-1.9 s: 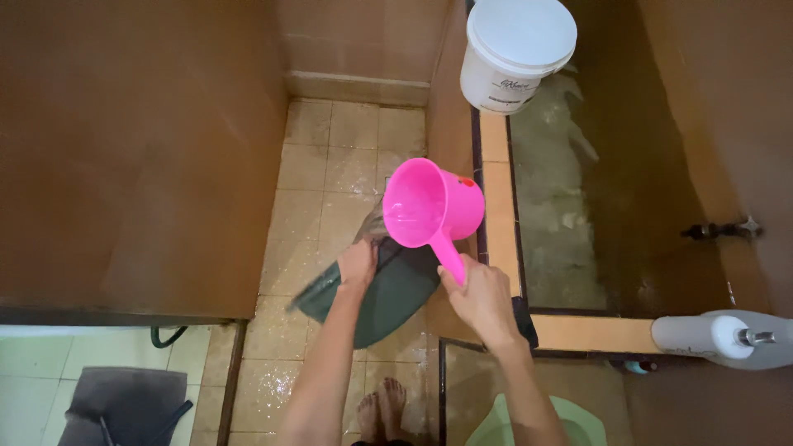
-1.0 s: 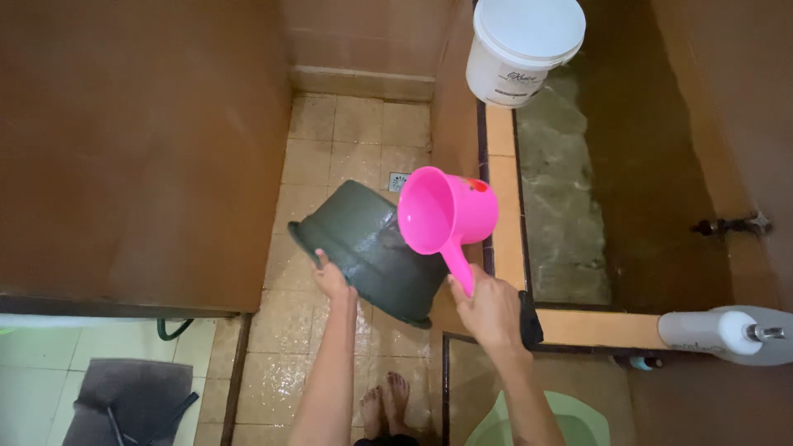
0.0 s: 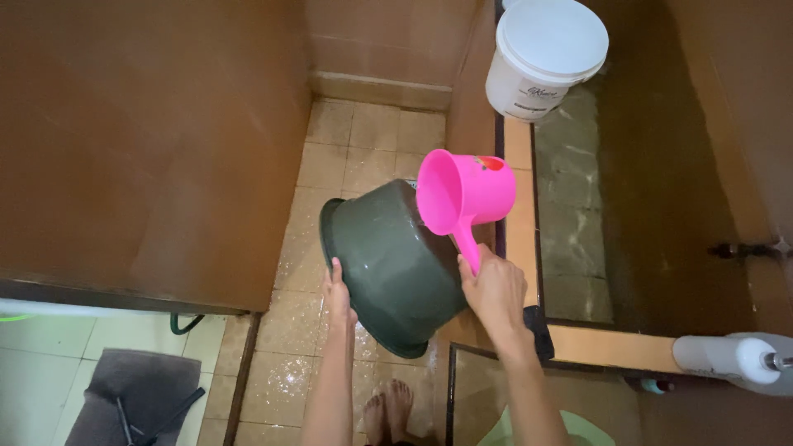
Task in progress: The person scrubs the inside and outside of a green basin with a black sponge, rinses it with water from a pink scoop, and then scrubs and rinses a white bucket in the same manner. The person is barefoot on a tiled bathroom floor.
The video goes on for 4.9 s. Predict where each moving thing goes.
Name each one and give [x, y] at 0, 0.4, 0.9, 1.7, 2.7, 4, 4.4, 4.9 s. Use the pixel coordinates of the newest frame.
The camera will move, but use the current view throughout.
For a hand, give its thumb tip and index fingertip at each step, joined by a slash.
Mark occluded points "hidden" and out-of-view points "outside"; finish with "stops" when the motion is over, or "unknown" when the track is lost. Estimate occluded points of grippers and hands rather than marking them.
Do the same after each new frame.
dark green plastic basin: [394, 266] [404, 269] [411, 259] [408, 236] [397, 196] [378, 197] [393, 202] [382, 226]
pink plastic water scoop: [465, 195] [450, 186] [429, 158] [472, 142] [515, 147] [612, 234] [550, 169] [448, 153]
left hand: [333, 258]/[341, 252] [356, 244]/[358, 243] [387, 222]/[384, 217] [414, 252]/[409, 234] [387, 272]/[388, 275] [365, 278]/[360, 276] [365, 279]/[357, 275] [352, 291]/[343, 285]
right hand: [461, 257]/[473, 259] [448, 261]/[455, 257] [447, 255]/[449, 226] [414, 216]/[433, 219] [448, 219]/[458, 222] [602, 279]/[593, 283] [547, 215]/[548, 219] [444, 200]/[454, 201]

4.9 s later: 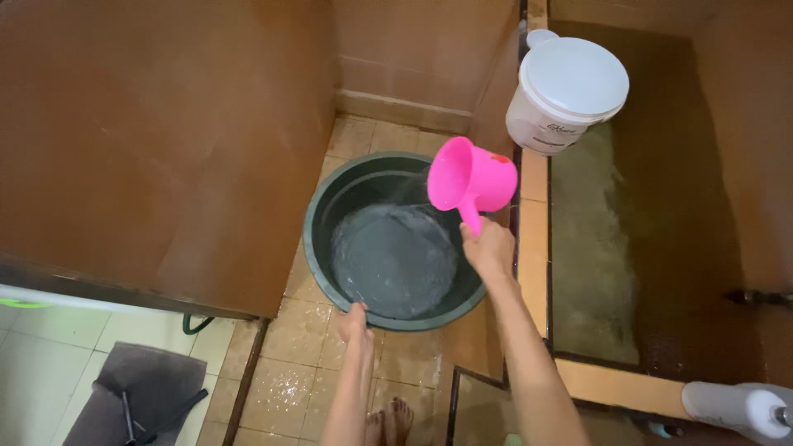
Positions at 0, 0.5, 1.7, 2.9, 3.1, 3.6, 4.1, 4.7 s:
dark green plastic basin: [396, 243] [387, 233] [376, 254] [381, 239] [381, 244] [391, 242] [407, 222] [379, 238]
pink plastic water scoop: [472, 180] [413, 203] [571, 237] stops
left hand: [362, 305]/[353, 298] [358, 303]/[346, 294] [345, 320]/[339, 313] [341, 272]/[321, 241] [353, 271]/[341, 230] [384, 295]/[388, 248] [399, 298]/[416, 258] [323, 268]/[311, 261]
right hand: [463, 224]/[472, 226] [431, 265]/[438, 262] [594, 288]/[610, 282] [435, 301]/[440, 303] [434, 308]/[425, 309] [419, 307]/[403, 303] [405, 291]/[388, 284] [435, 292]/[437, 301]

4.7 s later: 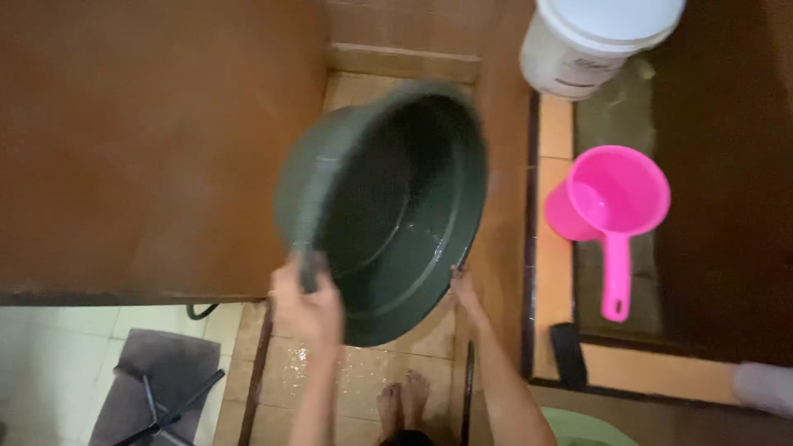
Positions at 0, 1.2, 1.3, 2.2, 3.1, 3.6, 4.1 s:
dark green plastic basin: [384, 213] [429, 208] [432, 207] [462, 194] [464, 183] [460, 183] [443, 195]
pink plastic water scoop: [608, 199] [667, 257] [650, 255] [628, 87] [411, 133] [497, 195] [598, 126]
left hand: [316, 259]/[302, 251] [334, 251]/[323, 237] [336, 250]/[325, 238] [358, 233]/[353, 223] [355, 212]/[355, 206] [353, 214]/[351, 208] [359, 237]/[354, 224]
right hand: [453, 264]/[455, 273] [628, 294]/[628, 296] [617, 283]/[619, 284] [628, 163]/[622, 170] [444, 200]/[452, 195] [533, 274]/[547, 272] [594, 230]/[599, 210]

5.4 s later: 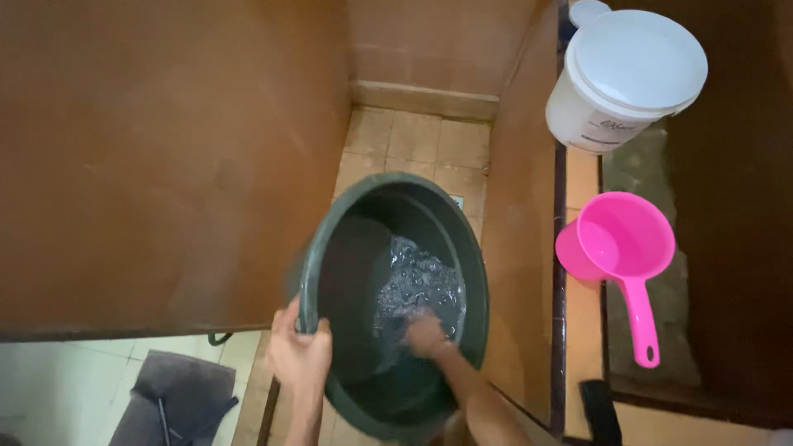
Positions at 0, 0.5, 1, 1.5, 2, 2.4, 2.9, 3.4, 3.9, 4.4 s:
dark green plastic basin: [389, 306] [389, 307] [390, 316] [438, 286] [455, 297] [458, 293] [451, 301] [451, 300] [428, 291] [411, 272]
left hand: [319, 324]/[302, 295] [320, 317]/[301, 288] [294, 341]/[287, 320] [339, 320]/[324, 316] [423, 317]/[423, 289] [462, 383]/[475, 373] [470, 384]/[474, 382] [391, 349]/[364, 333] [342, 299]/[333, 293] [372, 284]/[361, 269]
right hand: [402, 346]/[411, 338] [436, 325]/[432, 299] [492, 303]/[496, 293] [538, 269]/[553, 259] [527, 247]/[545, 231] [525, 250]/[546, 236] [517, 268]/[542, 250] [505, 291]/[525, 282] [511, 325]/[530, 323] [472, 328]/[479, 334]

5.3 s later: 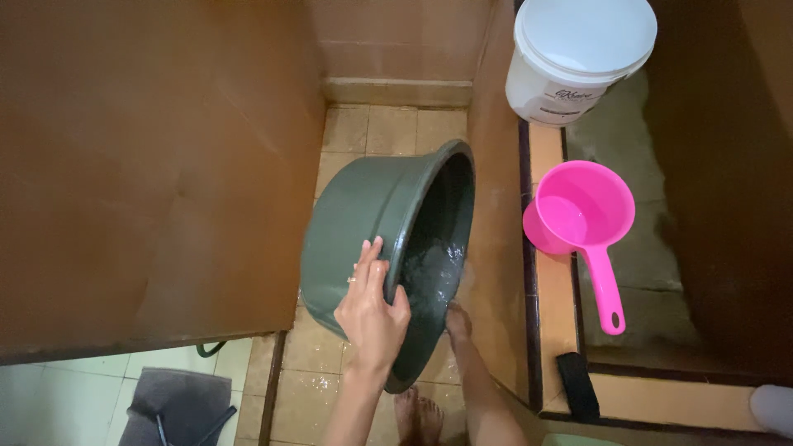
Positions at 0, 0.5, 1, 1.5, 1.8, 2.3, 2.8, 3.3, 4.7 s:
dark green plastic basin: [390, 258] [401, 255] [452, 266] [386, 240] [370, 258] [384, 267] [358, 256] [351, 251] outside
left hand: [394, 287]/[387, 268] [434, 312]/[435, 288] [493, 355]/[500, 340] [408, 310]/[407, 293] [299, 304]/[278, 283] [430, 345]/[427, 332] [330, 323]/[311, 311] [260, 336]/[234, 333] outside
right hand: [452, 299]/[442, 302] [434, 308]/[425, 301] [432, 305]/[420, 297] [438, 289]/[427, 283] [468, 275]/[468, 271] [414, 343]/[409, 321] [439, 303]/[439, 297] [482, 272]/[503, 242] outside

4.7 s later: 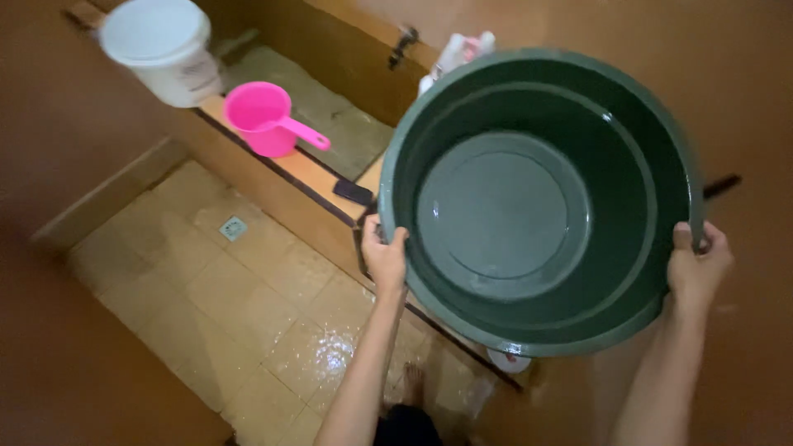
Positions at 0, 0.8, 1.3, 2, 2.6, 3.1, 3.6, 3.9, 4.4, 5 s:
dark green plastic basin: [535, 204] [469, 256] [448, 281] [442, 288] [446, 276] [446, 276] [446, 276] [446, 276] [446, 276] hidden
left hand: [403, 230]/[392, 221] [387, 269]/[374, 261] [377, 293]/[368, 284] [381, 298]/[367, 289] [419, 267]/[413, 265] [362, 227]/[363, 229] [284, 229]/[285, 231] [259, 217]/[259, 223] [228, 180]/[230, 185] [193, 129]/[180, 126]
right hand: [676, 234]/[690, 223] [552, 265]/[565, 270] [519, 291]/[528, 298] [505, 301]/[517, 299] [478, 230]/[470, 250] [391, 175]/[384, 193] [282, 196]/[279, 206] [250, 197]/[250, 200] [218, 162]/[224, 172] [192, 110]/[174, 82]

